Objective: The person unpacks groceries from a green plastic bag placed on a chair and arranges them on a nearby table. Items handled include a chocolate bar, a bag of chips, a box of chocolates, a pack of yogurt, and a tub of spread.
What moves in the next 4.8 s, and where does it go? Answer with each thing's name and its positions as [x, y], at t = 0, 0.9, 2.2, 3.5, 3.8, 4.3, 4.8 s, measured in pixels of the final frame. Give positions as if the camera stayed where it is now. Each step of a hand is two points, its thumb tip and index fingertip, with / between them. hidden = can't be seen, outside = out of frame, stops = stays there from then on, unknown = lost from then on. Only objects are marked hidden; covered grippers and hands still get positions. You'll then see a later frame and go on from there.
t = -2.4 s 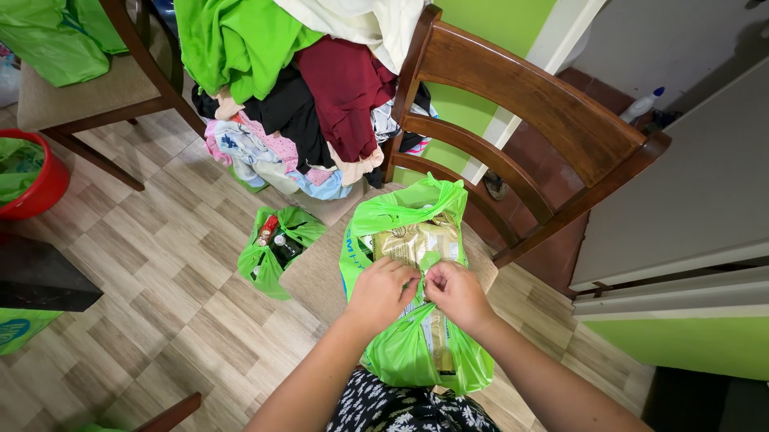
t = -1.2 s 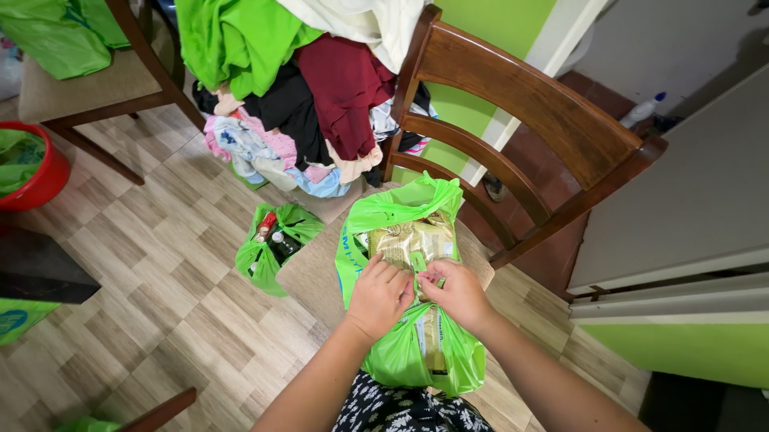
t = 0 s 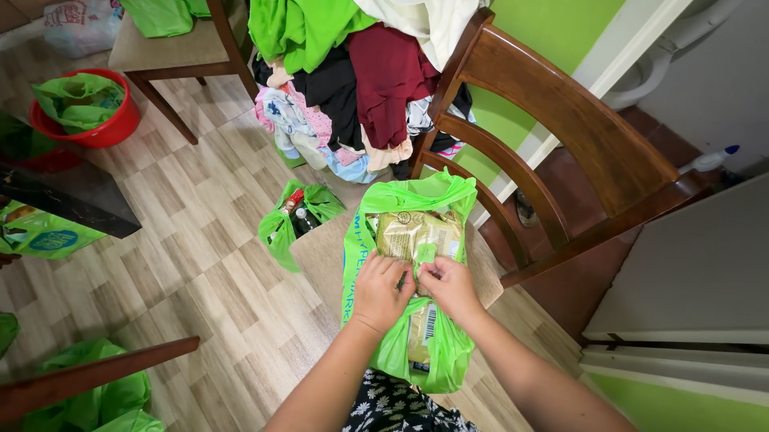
left hand: [410, 275]/[408, 268] [411, 275]/[410, 269] [412, 282]/[412, 276] [412, 285]/[410, 278] [408, 292]/[408, 283] [398, 288]/[400, 279] [407, 286]/[411, 270]
right hand: [418, 271]/[421, 272] [423, 274]/[429, 274] [427, 280]/[429, 274] [424, 278]/[427, 275] [423, 278]/[429, 277] [423, 295]/[428, 296] [424, 279]/[425, 273]

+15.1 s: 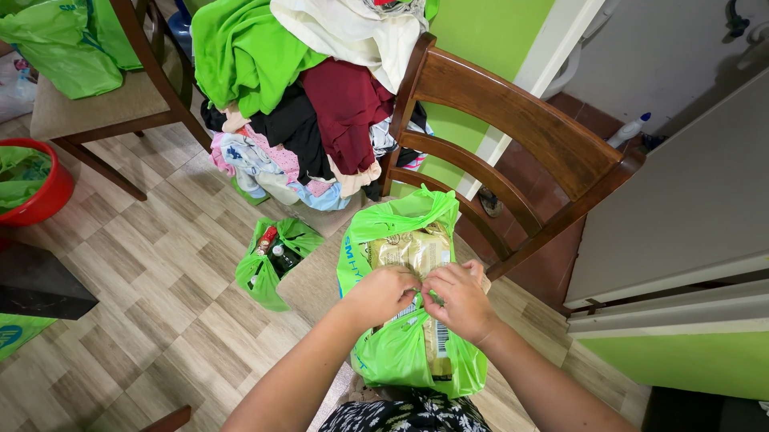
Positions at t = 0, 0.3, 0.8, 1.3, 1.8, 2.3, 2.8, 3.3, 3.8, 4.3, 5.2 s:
green plastic grocery bag with gold packets: [411, 294] [411, 292] [409, 295] [421, 298] [429, 298] [423, 302] [407, 302] [405, 304] [421, 290] [424, 292] [428, 295]
left hand: [412, 296]/[416, 290] [411, 297]/[410, 290] [399, 277]/[398, 275] [421, 299]/[410, 301] [425, 302]/[420, 304] [422, 297]/[414, 299] [412, 293]/[410, 292] [410, 306]/[403, 298] [423, 300]/[413, 292] [417, 300]/[411, 291] [423, 297]/[418, 293]
right hand: [426, 298]/[426, 293] [426, 302]/[426, 297] [423, 301]/[424, 294] [427, 295]/[418, 289] [430, 293]/[426, 290] [430, 293]/[426, 289] [413, 294]/[413, 288] [412, 291]/[413, 285] [421, 274]/[421, 274] [423, 287]/[417, 282] [432, 291]/[427, 284]

